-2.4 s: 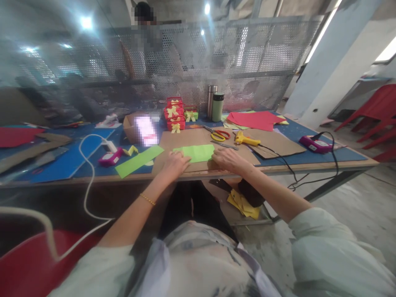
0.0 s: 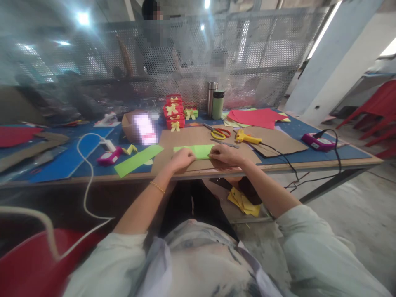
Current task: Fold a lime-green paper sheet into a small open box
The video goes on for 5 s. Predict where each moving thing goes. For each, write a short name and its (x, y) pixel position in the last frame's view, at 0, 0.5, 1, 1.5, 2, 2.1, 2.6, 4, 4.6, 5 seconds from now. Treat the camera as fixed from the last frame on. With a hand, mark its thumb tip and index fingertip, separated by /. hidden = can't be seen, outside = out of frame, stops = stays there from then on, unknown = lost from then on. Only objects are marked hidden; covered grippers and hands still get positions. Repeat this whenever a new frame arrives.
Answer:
left hand: (194, 159)/(192, 163) (191, 159)/(191, 160) (190, 161)/(190, 161) (190, 160)/(190, 161) (192, 157)/(202, 154) (193, 157)/(205, 154) (196, 159)/(206, 158) (194, 159)/(205, 157) unknown
right hand: (210, 156)/(212, 159) (215, 155)/(214, 158) (214, 155)/(215, 158) (215, 155)/(215, 156) (216, 156)/(214, 156) (216, 156)/(214, 156) (221, 155)/(218, 156) (212, 157)/(210, 162) (210, 163)/(209, 164) (208, 165)/(210, 164)

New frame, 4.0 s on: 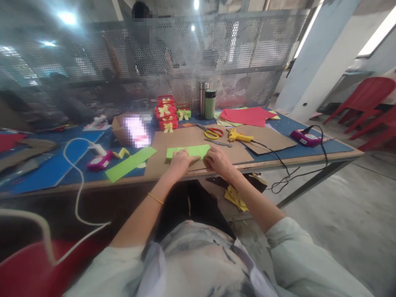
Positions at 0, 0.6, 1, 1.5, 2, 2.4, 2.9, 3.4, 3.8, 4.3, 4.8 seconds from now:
right hand: (205, 157)/(205, 162) (204, 164)/(203, 165) (202, 166)/(204, 164) (200, 162)/(203, 164) (191, 168)/(192, 163) (191, 169)/(191, 162) (191, 169)/(192, 163) (191, 169)/(189, 162) (189, 170)/(187, 163) (189, 169)/(188, 164) (190, 169)/(187, 161)

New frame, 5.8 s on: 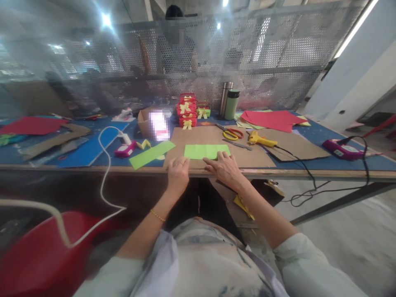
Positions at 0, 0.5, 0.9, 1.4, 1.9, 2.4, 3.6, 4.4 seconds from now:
left hand: (185, 166)/(191, 160) (186, 166)/(191, 162) (186, 165)/(194, 159) (185, 165)/(187, 160) (192, 163)/(195, 161) (199, 163)/(206, 158) (199, 162)/(202, 159) (192, 164)/(200, 159)
right hand: (206, 166)/(205, 160) (206, 166)/(205, 160) (206, 166)/(205, 160) (206, 166)/(205, 160) (206, 165)/(205, 160) (210, 165)/(213, 164) (211, 166)/(213, 163) (210, 167)/(209, 160)

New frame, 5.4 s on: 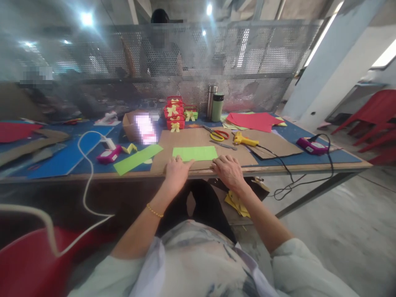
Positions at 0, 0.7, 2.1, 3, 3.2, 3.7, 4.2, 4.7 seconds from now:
left hand: (183, 165)/(192, 161) (182, 166)/(192, 160) (182, 166)/(192, 161) (187, 159)/(185, 160) (189, 160)/(187, 160) (196, 161)/(188, 161) stops
right hand: (213, 163)/(215, 166) (207, 159)/(216, 162) (214, 151)/(222, 154) (199, 160)/(199, 160) (198, 160)/(199, 161) (202, 160)/(197, 160) stops

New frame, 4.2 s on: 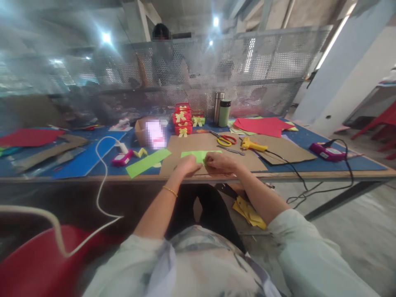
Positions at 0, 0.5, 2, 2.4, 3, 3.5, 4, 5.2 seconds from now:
left hand: (201, 166)/(195, 168) (202, 165)/(195, 169) (186, 168)/(185, 168) (181, 168)/(181, 168) (176, 168)/(175, 168) (178, 157)/(177, 158) (205, 176)/(202, 164) (205, 175)/(200, 164)
right hand: (210, 164)/(205, 164) (209, 163)/(205, 163) (210, 163)/(206, 163) (211, 163)/(206, 164) (211, 163)/(206, 164) (210, 163)/(206, 164) (207, 163)/(207, 162) (221, 163)/(220, 167)

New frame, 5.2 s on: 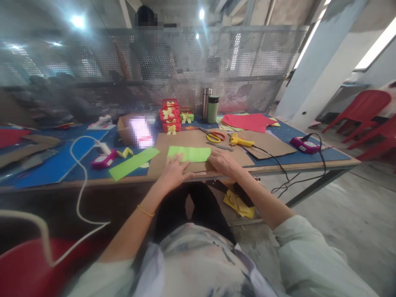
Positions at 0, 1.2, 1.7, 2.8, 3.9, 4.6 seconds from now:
left hand: (195, 173)/(190, 162) (204, 173)/(200, 163) (204, 173)/(200, 162) (205, 173)/(202, 163) (204, 163)/(201, 165) (202, 163)/(202, 162)
right hand: (210, 161)/(209, 164) (203, 157)/(203, 157) (201, 157)/(203, 157) (203, 156)/(202, 156) (202, 154)/(204, 155) (214, 156)/(209, 159)

